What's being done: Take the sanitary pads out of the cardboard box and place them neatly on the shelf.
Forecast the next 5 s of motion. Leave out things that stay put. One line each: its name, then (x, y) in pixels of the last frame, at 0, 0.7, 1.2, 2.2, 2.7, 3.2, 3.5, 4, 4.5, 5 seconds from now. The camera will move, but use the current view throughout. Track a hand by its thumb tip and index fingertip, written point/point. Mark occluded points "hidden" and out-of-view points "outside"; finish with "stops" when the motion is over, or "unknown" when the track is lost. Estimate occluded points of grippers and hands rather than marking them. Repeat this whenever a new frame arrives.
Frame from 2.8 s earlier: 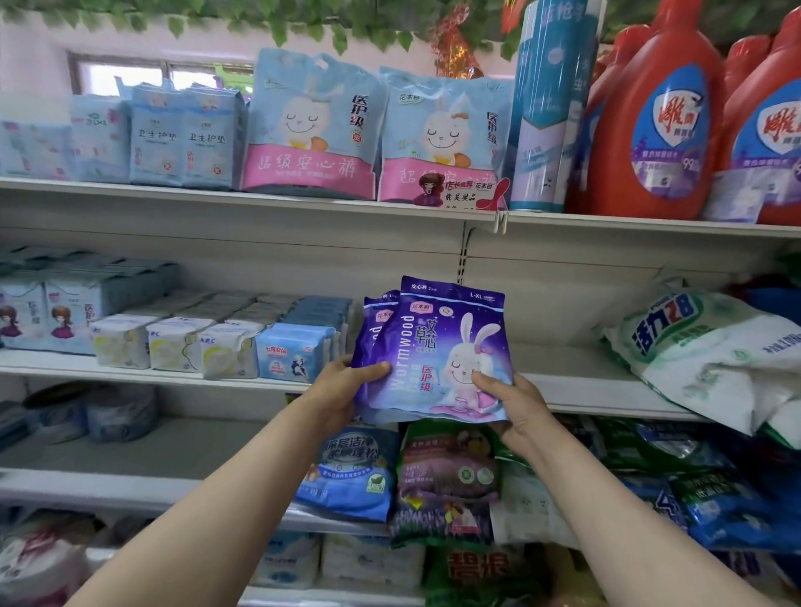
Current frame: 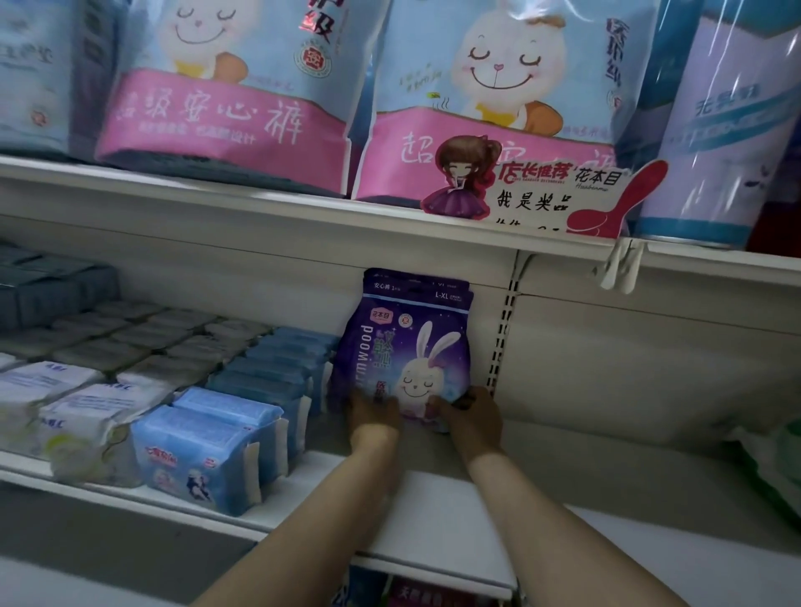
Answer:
stack of purple rabbit pad packs: (407, 350) (407, 347) (393, 357) (363, 399) (363, 399) hidden hidden hidden hidden hidden
left hand: (386, 401)/(368, 397) (381, 382)/(357, 384) (390, 416)/(371, 422) outside outside outside outside outside outside outside
right hand: (432, 404)/(450, 399) (427, 396)/(450, 389) (424, 425)/(442, 427) outside outside outside outside outside outside outside

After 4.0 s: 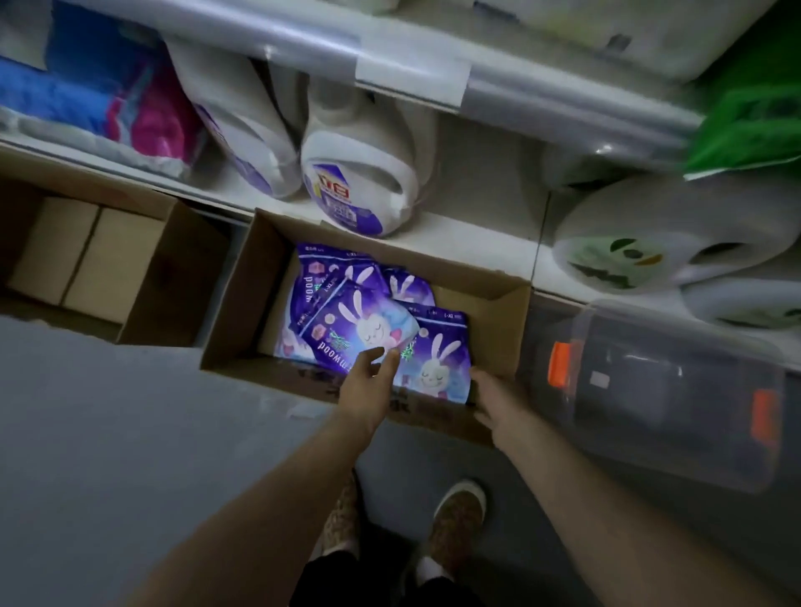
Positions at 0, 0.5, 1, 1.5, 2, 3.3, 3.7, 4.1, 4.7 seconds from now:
stack of purple rabbit pad packs: (394, 340) (395, 342) (394, 339) (411, 340) (368, 330) (397, 325) (386, 322) (390, 304) (382, 292)
left hand: (396, 349)/(386, 349) (396, 339)/(400, 354) (384, 333)/(399, 348) (385, 334)/(389, 346) (332, 354)/(329, 356) (370, 341)/(372, 352) (355, 338)/(363, 350) (340, 317)/(353, 325) (266, 341)/(276, 355)
right hand: (457, 366)/(466, 377) (445, 363)/(449, 378) (466, 348)/(464, 349) (477, 344)/(473, 348) (409, 315)/(407, 313) (421, 331)/(423, 332) (412, 337)/(408, 328) (414, 329)/(403, 323) (474, 354)/(446, 304)

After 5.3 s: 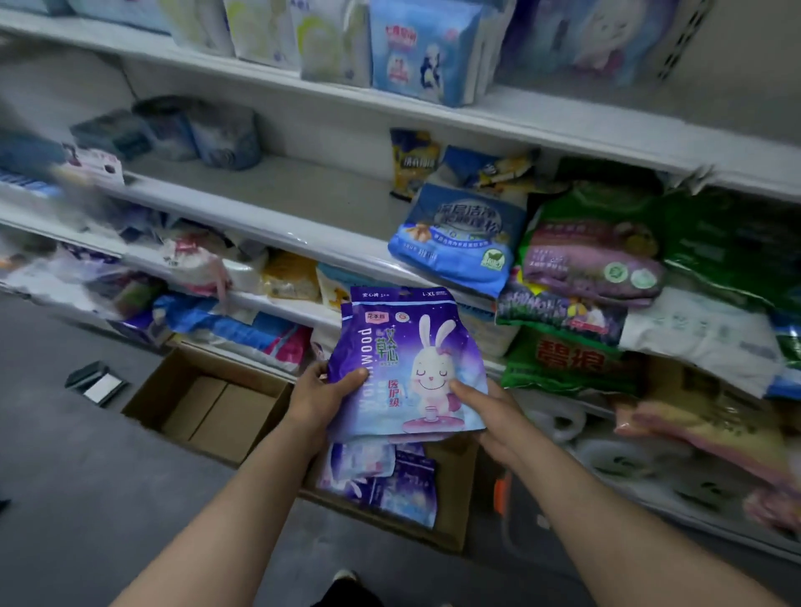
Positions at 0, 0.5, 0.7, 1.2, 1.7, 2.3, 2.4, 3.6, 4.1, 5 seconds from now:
stack of purple rabbit pad packs: (407, 365) (430, 280) (459, 258) (561, 138) (621, 39) (601, 51) (601, 52) (593, 30) (592, 22) (586, 26)
small light blue pad pack: (423, 53) (423, 53) (423, 53) (423, 53) (413, 80) (410, 95) (411, 93) hidden (422, 93) (414, 101)
left hand: (372, 374)/(348, 373) (382, 278)/(355, 268) (394, 250)/(376, 232) (492, 115)/(472, 98) (583, 10)/(554, 12) (569, 8)/(547, 9) (575, 8)/(549, 5) outside outside (579, 12)/outside
right hand: (443, 386)/(443, 370) (462, 319)/(471, 298) (480, 309)/(496, 284) (594, 194)/(619, 160) (666, 77)/(693, 51) (652, 79)/(669, 58) (655, 81)/(677, 56) (650, 49)/(671, 35) (649, 40)/(670, 26) (611, 44)/(652, 34)

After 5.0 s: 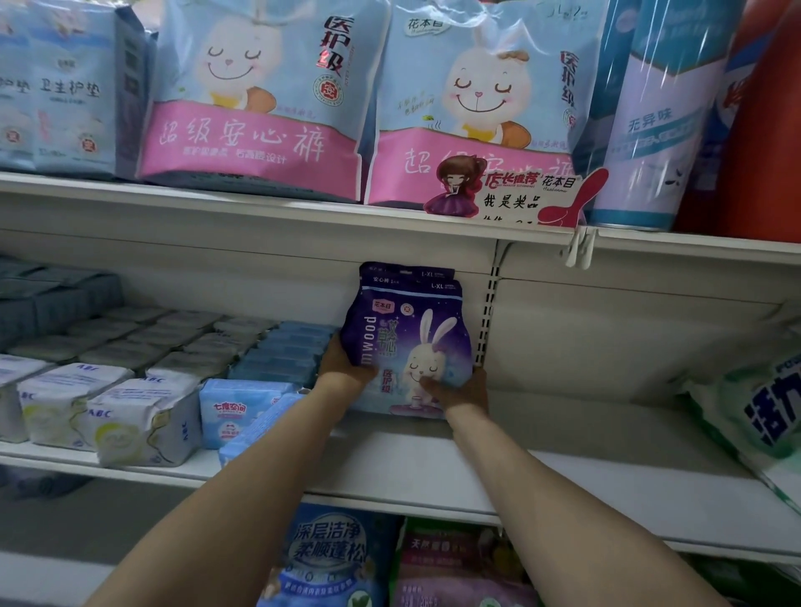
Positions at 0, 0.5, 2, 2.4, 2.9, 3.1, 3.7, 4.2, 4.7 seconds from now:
small light blue pad pack: (257, 431) (254, 430) hidden hidden outside stops
left hand: (384, 369)/(360, 340) (381, 357)/(351, 339) (245, 327)/(319, 344) (223, 424)/(279, 439) (224, 600)/(253, 597) outside outside outside outside
right hand: (418, 383)/(449, 369) (408, 379)/(447, 366) (414, 411)/(397, 421) (358, 457)/(355, 456) (323, 591)/(320, 597) outside outside outside outside

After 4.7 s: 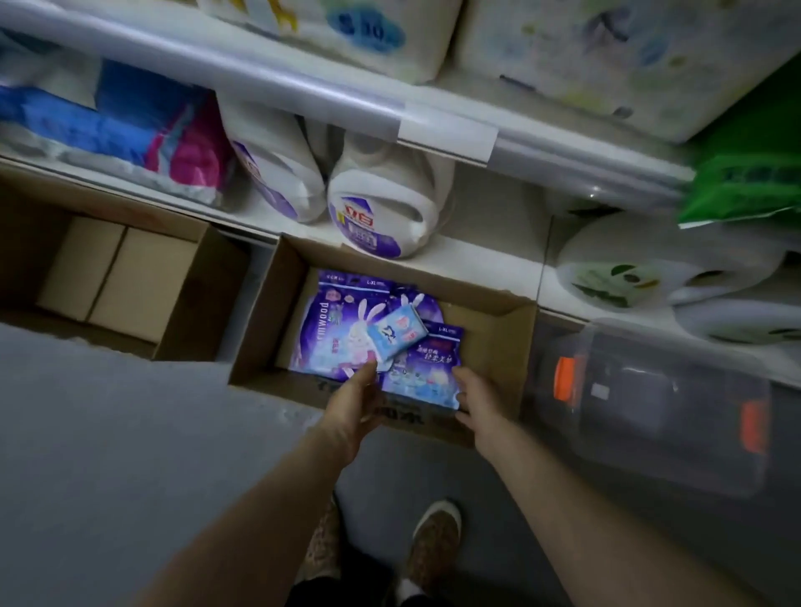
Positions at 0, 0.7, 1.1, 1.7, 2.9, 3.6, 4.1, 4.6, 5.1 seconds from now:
purple rabbit pad pack: (343, 325) (343, 325) (343, 325) (346, 325) (203, 306) hidden hidden hidden hidden
small light blue pad pack: (397, 332) (396, 335) (404, 344) (399, 340) (445, 315) hidden hidden hidden hidden
left hand: (378, 363)/(385, 377) (368, 321)/(382, 331) (361, 334)/(389, 353) (342, 330)/(313, 336) (223, 352)/(229, 330) unknown
right hand: (450, 369)/(447, 379) (411, 347)/(412, 353) (405, 344)/(415, 340) (406, 342)/(411, 339) (490, 300)/(481, 302) unknown

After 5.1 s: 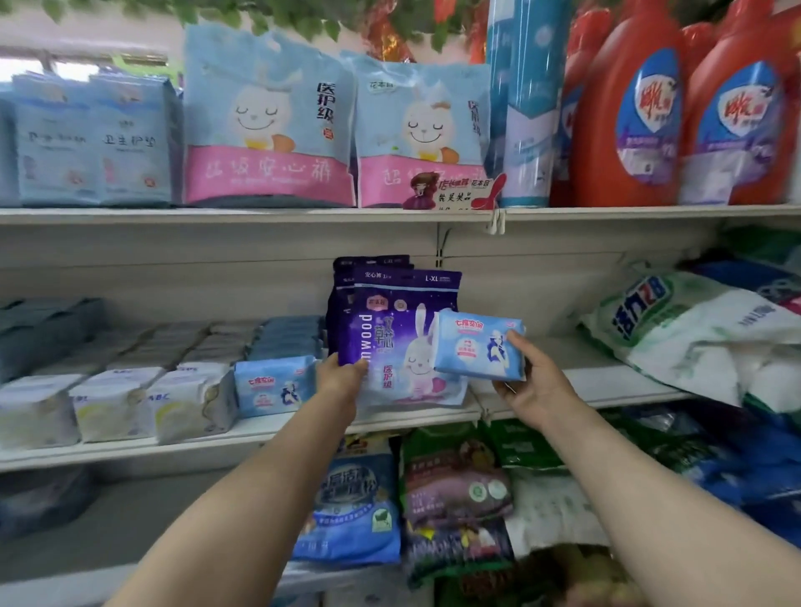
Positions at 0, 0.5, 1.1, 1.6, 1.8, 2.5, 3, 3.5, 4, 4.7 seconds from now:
purple rabbit pad pack: (400, 338) (408, 331) (392, 331) (398, 331) (401, 330) (389, 329) (377, 328) stops
small light blue pad pack: (479, 345) (496, 341) (473, 333) (456, 341) (452, 341) (444, 338) (405, 343) (304, 383) (284, 396) (278, 399)
left hand: (365, 364)/(360, 357) (370, 353)/(361, 347) (357, 356)/(348, 351) (381, 356)/(345, 346) (389, 359)/(358, 349) (379, 349)/(352, 354) (359, 359)/(343, 357) (269, 404)/(264, 399) (246, 414)/(244, 408) (239, 413)/(230, 415)
right hand: (500, 335)/(497, 343) (512, 333)/(512, 340) (487, 326)/(485, 331) (469, 335)/(464, 339) (463, 336)/(460, 340) (454, 332)/(451, 334) (424, 335)/(421, 338) (322, 369)/(331, 364) (315, 393)/(315, 383) (308, 403)/(311, 391)

